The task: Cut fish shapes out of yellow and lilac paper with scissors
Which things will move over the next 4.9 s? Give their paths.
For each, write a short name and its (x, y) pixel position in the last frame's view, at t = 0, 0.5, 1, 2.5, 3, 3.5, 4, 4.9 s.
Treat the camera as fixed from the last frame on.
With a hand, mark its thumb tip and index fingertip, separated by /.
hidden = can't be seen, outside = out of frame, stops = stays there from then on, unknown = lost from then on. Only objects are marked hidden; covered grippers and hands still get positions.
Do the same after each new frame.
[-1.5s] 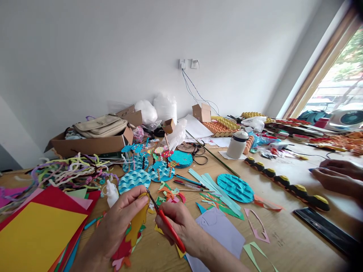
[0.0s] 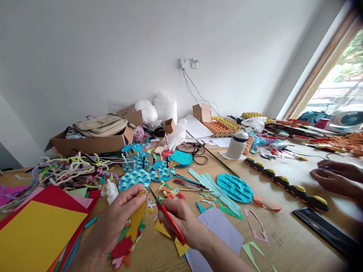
red-handled scissors: (165, 213) (166, 203) (173, 214) (196, 224) (196, 223) (196, 223) (195, 222) (191, 222)
yellow paper fish cutout: (137, 216) (145, 210) (125, 227) (128, 239) stops
notched yellow paper offcut: (162, 227) (162, 227) (162, 227) (179, 232) (176, 231) stops
left hand: (149, 192)/(146, 203) (152, 188)/(149, 189) (129, 209)/(131, 203) (165, 230)/(168, 227) (158, 218)/(165, 222) (153, 213)/(157, 218) (158, 222)/(167, 217) (157, 227)/(165, 225)
right hand: (155, 211)/(165, 223) (148, 220)/(157, 205) (163, 234)/(168, 221) (191, 222)/(194, 223) (190, 221)/(192, 223) (190, 222)/(193, 224) (191, 223)/(193, 224) (192, 226)/(191, 225)

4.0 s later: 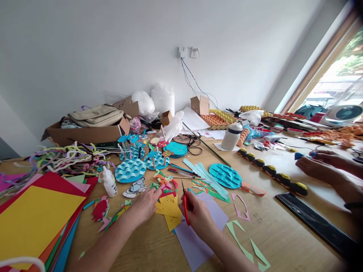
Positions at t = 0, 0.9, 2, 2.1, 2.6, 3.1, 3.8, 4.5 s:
red-handled scissors: (185, 203) (182, 203) (188, 197) (193, 193) (194, 193) (168, 215) (179, 202) (190, 197)
notched yellow paper offcut: (165, 206) (165, 206) (165, 206) (165, 206) (164, 206) (165, 206) (166, 206) (168, 197)
right hand: (181, 204)/(182, 205) (182, 207)/(182, 206) (188, 198)/(187, 199) (190, 194)/(190, 196) (191, 192)/(193, 196) (173, 222)/(172, 221) (185, 209)/(181, 204) (185, 200)/(188, 197)

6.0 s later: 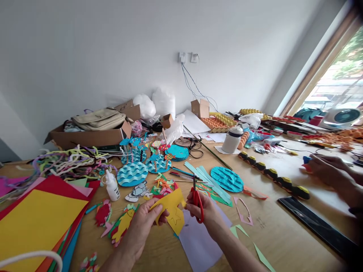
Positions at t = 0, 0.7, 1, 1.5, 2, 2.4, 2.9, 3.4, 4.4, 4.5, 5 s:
red-handled scissors: (196, 199) (191, 203) (188, 206) (191, 204) (190, 208) (234, 186) (272, 220) (271, 232) (186, 202) (181, 202) (179, 205)
notched yellow paper offcut: (167, 202) (168, 217) (169, 216) (168, 210) (171, 213) (210, 186) (244, 213) (248, 226) (252, 231) stops
yellow paper with fish drawing: (176, 221) (176, 221) (176, 221) (176, 221) (176, 221) (176, 221) (176, 221) (176, 221) (176, 221) (176, 221) (173, 214)
left hand: (165, 204)/(167, 204) (161, 216)/(174, 214) (167, 222)/(175, 214) (152, 211)/(148, 196) (169, 219)/(170, 222) (168, 239)/(179, 225) (176, 252)/(190, 234) (167, 245)/(178, 224) (155, 229)/(159, 217) (158, 230)/(161, 217) (165, 222)/(169, 211)
right hand: (185, 204)/(188, 201) (187, 201)/(185, 208) (182, 209)/(181, 214) (180, 215)/(183, 209) (179, 217)/(185, 211) (223, 190)/(226, 190) (259, 220)/(258, 216) (267, 234)/(267, 237) (183, 214)/(185, 208) (182, 214)/(184, 209) (180, 215)/(181, 210)

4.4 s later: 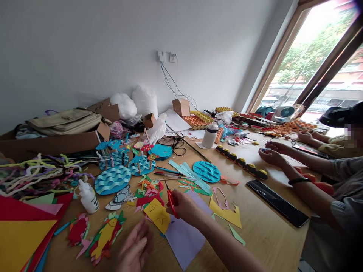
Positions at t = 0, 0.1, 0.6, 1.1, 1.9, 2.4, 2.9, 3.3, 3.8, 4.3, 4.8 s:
red-handled scissors: (171, 200) (167, 202) (165, 204) (171, 198) (172, 189) (163, 204) (160, 214) (166, 211) (165, 216) (168, 209) (171, 205)
yellow paper with fish drawing: (158, 215) (158, 215) (158, 214) (158, 214) (141, 199) (146, 209) (143, 217) (141, 214) (132, 214) (127, 213) (146, 211)
left hand: (141, 234)/(145, 221) (143, 235)/(147, 220) (151, 225)/(155, 212) (152, 217)/(154, 213) (140, 197)/(133, 188) (147, 210)/(144, 200) unknown
right hand: (169, 212)/(170, 206) (168, 213)/(169, 207) (166, 214)/(167, 209) (173, 205)/(173, 203) (160, 195)/(166, 193) (156, 219)/(156, 208) (156, 222)/(155, 216) (158, 214)/(161, 212) (160, 214)/(161, 215) (159, 210)/(164, 211) (159, 213)/(164, 206)

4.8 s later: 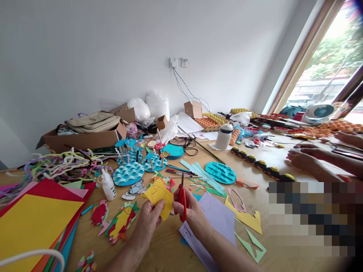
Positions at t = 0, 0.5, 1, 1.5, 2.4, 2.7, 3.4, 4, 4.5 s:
red-handled scissors: (183, 197) (182, 198) (183, 198) (178, 206) (176, 209) stops
yellow paper with fish drawing: (159, 197) (162, 199) (160, 194) (152, 190) (153, 192) (153, 192) (152, 193) (153, 194) (155, 195)
left hand: (169, 200)/(167, 206) (168, 190)/(168, 188) (167, 191)/(167, 184) (159, 185)/(158, 175) (161, 189)/(163, 182) (161, 189)/(163, 187) (161, 187)/(161, 184) (163, 190)/(162, 189) (165, 193)/(165, 196)
right hand: (171, 203)/(175, 198) (169, 205)/(175, 199) (174, 196)/(175, 200) (169, 205)/(174, 216) (168, 208)/(174, 222) (169, 210)/(174, 222) (166, 207)/(171, 223) (166, 208)/(173, 223) (169, 209)/(167, 223)

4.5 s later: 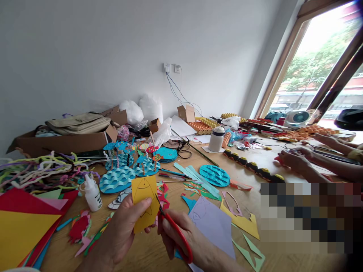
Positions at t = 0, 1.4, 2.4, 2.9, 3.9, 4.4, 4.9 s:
left hand: (156, 199)/(156, 202) (153, 195)/(151, 193) (157, 198)/(157, 198) (156, 198)/(157, 200) (157, 200)/(157, 200) (157, 198)/(157, 200) (156, 196)/(155, 192)

